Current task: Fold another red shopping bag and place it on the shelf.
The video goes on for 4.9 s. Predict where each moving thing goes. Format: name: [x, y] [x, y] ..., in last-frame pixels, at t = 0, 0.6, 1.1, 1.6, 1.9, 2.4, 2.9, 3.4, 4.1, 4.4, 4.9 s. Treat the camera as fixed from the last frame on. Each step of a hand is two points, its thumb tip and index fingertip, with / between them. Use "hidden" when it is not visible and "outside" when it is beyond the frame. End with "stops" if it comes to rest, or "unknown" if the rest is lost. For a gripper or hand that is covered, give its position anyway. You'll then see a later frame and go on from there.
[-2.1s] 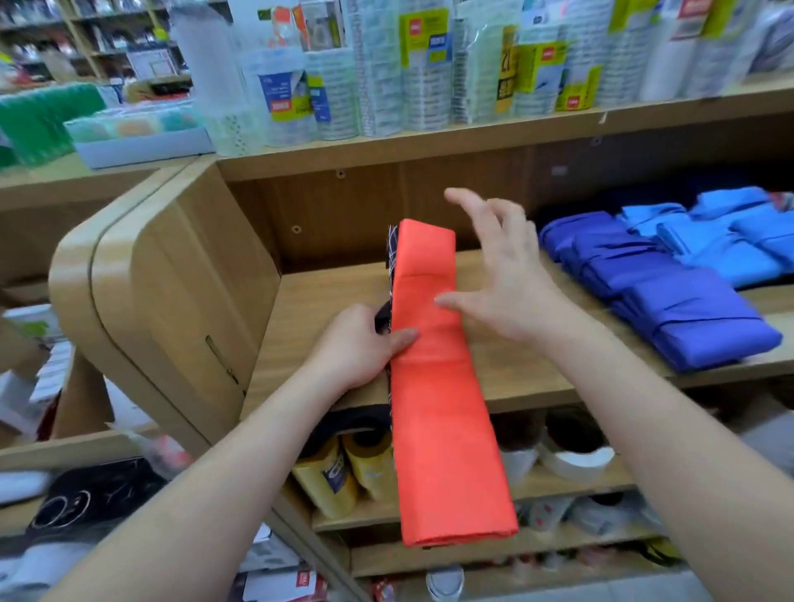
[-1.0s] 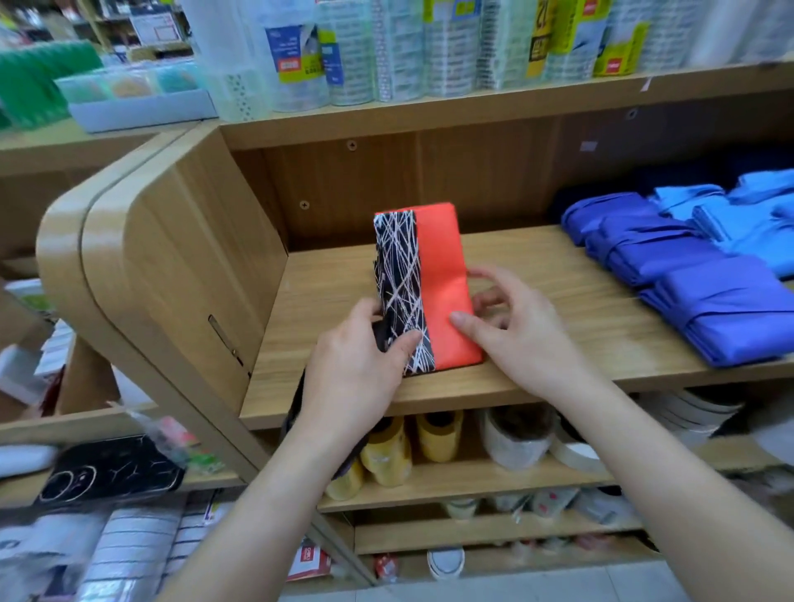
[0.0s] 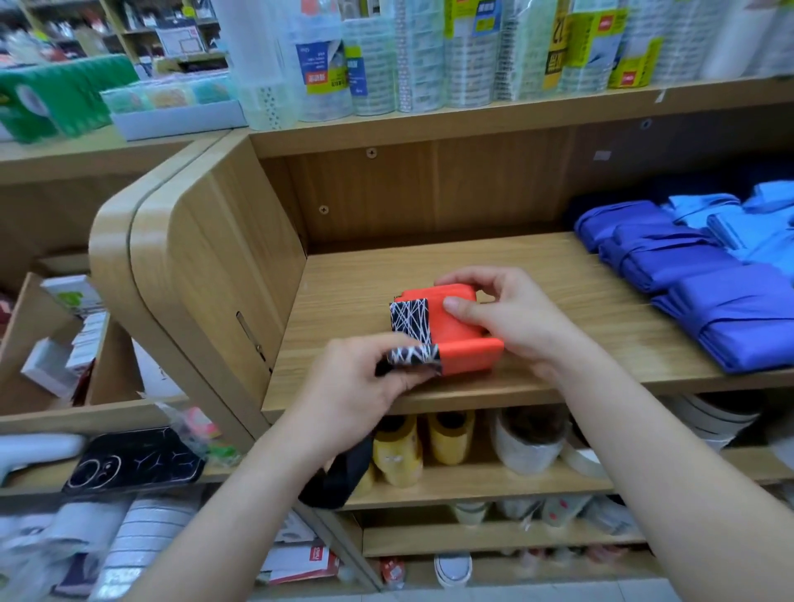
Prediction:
red shopping bag with black patterned band: [444, 330] [442, 332] [464, 338] [527, 317] [519, 324] [556, 346] [564, 326] [498, 343] [572, 407] [583, 387] [515, 333]
left hand: [428, 373]/[443, 356] [442, 333]/[419, 314] [441, 342]/[422, 304] [326, 376]/[353, 311] [542, 425]/[562, 414] [502, 344]/[492, 351] [396, 337]/[428, 339] [466, 249]/[469, 187] [473, 332]/[506, 283] [430, 286]/[462, 267] [470, 309]/[493, 300]
right hand: [441, 302]/[433, 286] [479, 269]/[458, 287] [435, 345]/[451, 328] [520, 323]/[500, 289] [515, 341]/[498, 321] [524, 357]/[527, 340] [545, 323]/[529, 305] [477, 351]/[419, 288] [524, 307]/[506, 329] [535, 322]/[492, 299] [494, 329]/[461, 280]

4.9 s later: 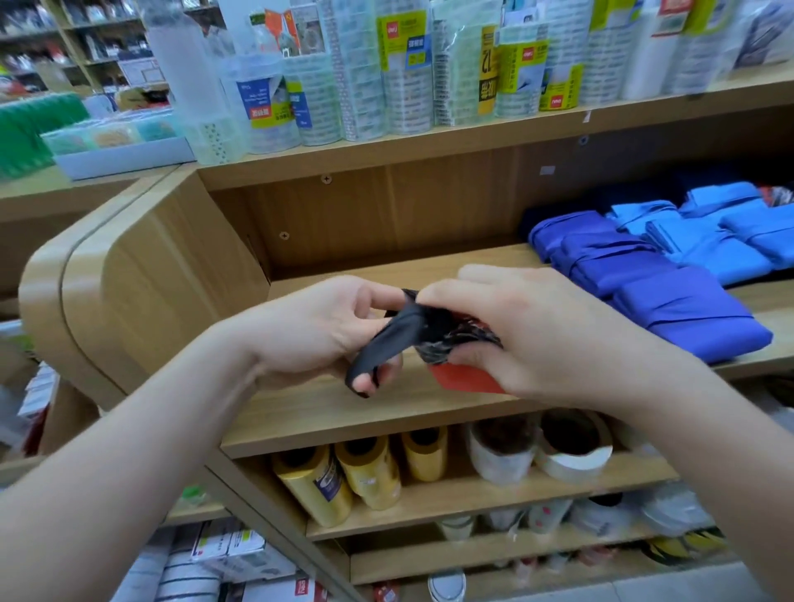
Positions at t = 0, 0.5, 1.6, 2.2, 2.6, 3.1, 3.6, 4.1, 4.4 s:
red shopping bag with black patterned band: [459, 351] [497, 396] [500, 387] [485, 361] [456, 339] [451, 346] [468, 357] [473, 337] [481, 312]
left hand: [414, 330]/[440, 319] [336, 255]/[401, 252] [444, 393]/[445, 334] [377, 253]/[437, 242] [427, 296]/[460, 276] [415, 312]/[420, 304] [461, 402]/[448, 346] [454, 356]/[429, 362] [451, 344]/[453, 337]
right hand: [438, 348]/[402, 303] [467, 355]/[446, 329] [471, 363]/[462, 334] [466, 363]/[436, 237] [477, 331]/[438, 299] [460, 344]/[461, 314] [469, 314]/[459, 288] [473, 293]/[473, 274] [503, 270]/[513, 254]

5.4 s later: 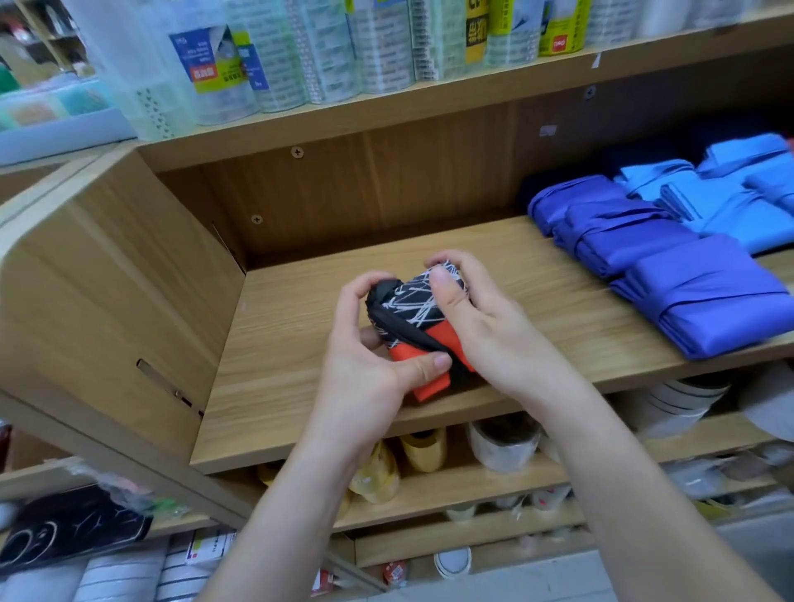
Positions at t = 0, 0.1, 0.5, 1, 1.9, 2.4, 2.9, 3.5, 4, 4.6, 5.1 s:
red shopping bag with black patterned band: [419, 330] [423, 336] [446, 384] [474, 388] [523, 436] [517, 483] [676, 581] outside outside outside outside
left hand: [452, 367]/[402, 282] [455, 369]/[408, 287] [431, 353]/[401, 346] [423, 392]/[420, 371] [500, 458]/[509, 401] [537, 443]/[497, 397] [647, 549]/[601, 452] outside outside outside outside
right hand: [432, 268]/[419, 269] [429, 273]/[413, 270] [417, 327]/[391, 325] [442, 326]/[433, 335] [475, 358]/[461, 367] [557, 365]/[519, 406] outside/[698, 480] outside outside outside outside

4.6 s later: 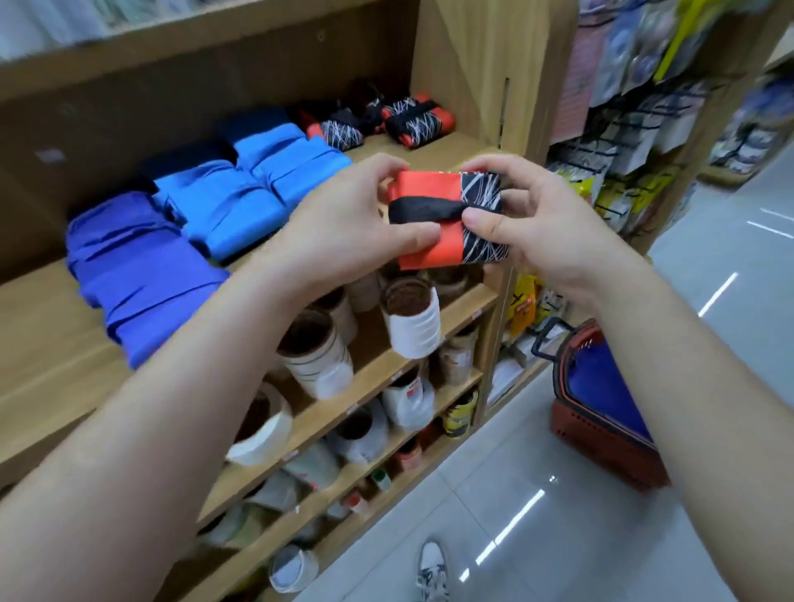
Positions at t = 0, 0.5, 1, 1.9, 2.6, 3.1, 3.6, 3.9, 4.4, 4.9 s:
red shopping bag with black patterned band: [447, 218] [397, 92] [377, 117] [355, 110] hidden hidden hidden hidden hidden hidden
red shopping bag with black patterned band: hidden hidden hidden hidden hidden [683, 393] [639, 433] [639, 433] [693, 371] [743, 291]
left hand: [441, 228]/[419, 166] [395, 146]/[381, 95] [375, 156]/[355, 113] [438, 115]/[438, 124] [600, 324]/[605, 332] [629, 364]/[633, 369] [627, 436]/[633, 439] [624, 427]/[621, 431] [652, 360]/[647, 363] [658, 270]/[656, 244]
right hand: [461, 218]/[458, 172] [441, 114]/[439, 86] [435, 139]/[416, 103] [497, 135]/[486, 120] [748, 370]/[746, 350] [739, 418]/[742, 413] [647, 443]/[647, 443] [646, 444]/[643, 441] [712, 388]/[714, 388] outside

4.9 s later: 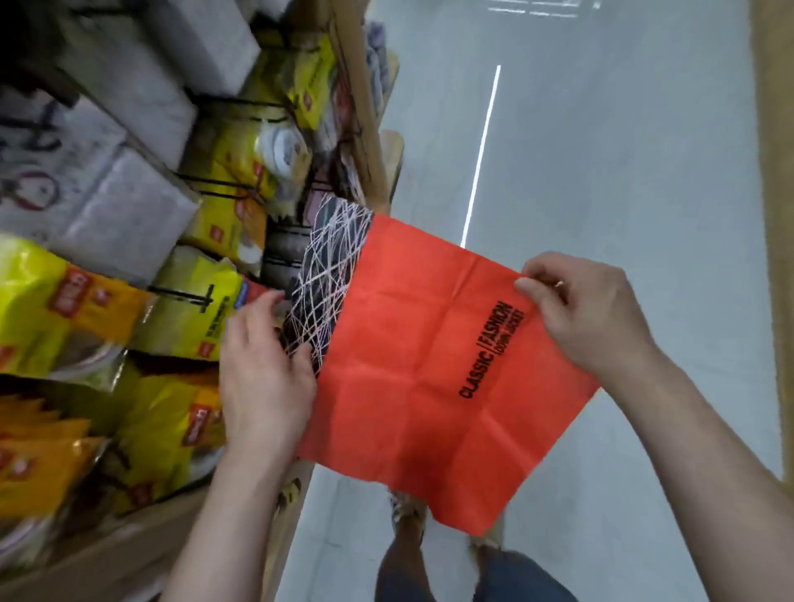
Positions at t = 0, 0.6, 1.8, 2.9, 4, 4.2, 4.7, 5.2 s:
red shopping bag with black patterned band: [428, 360] outside hidden hidden hidden hidden hidden hidden
left hand: [307, 348]/[279, 299] outside unknown
right hand: [518, 276]/[517, 285] outside unknown

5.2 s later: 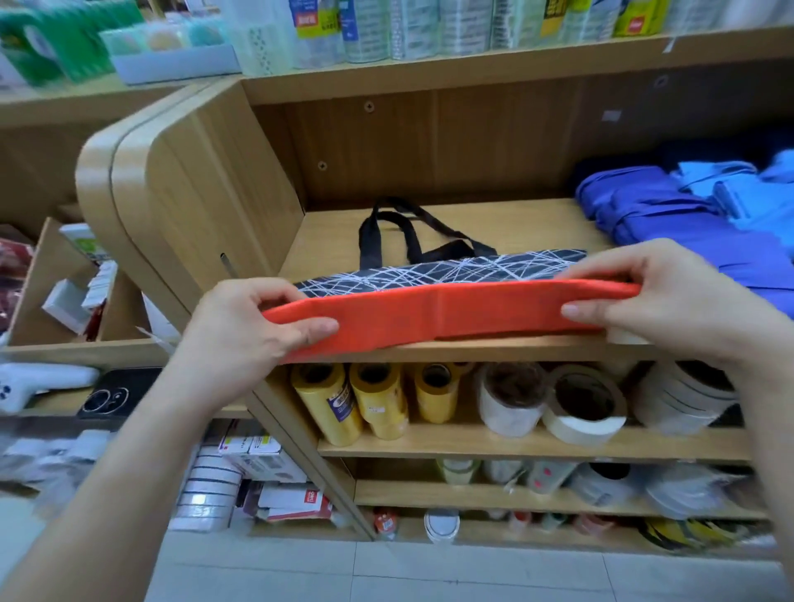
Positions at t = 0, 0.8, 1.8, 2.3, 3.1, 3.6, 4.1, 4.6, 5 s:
red shopping bag with black patterned band: [440, 302] [459, 319] [470, 334] [433, 253] [443, 282] [443, 285] [441, 277] [442, 286] [468, 295]
left hand: [340, 318]/[323, 313] [430, 390]/[427, 323] [449, 398]/[468, 311] [430, 299]/[417, 269] [437, 356]/[440, 286] [423, 295]/[423, 287] [439, 283]/[426, 269] [453, 285]/[433, 264] [456, 327]/[440, 280]
right hand: [556, 314]/[547, 292] [536, 248]/[568, 167] [464, 302]/[456, 221] [469, 251]/[488, 325] [446, 291]/[475, 219] [445, 267]/[433, 258] [456, 225]/[442, 223] [483, 235]/[453, 225] [460, 319]/[460, 279]

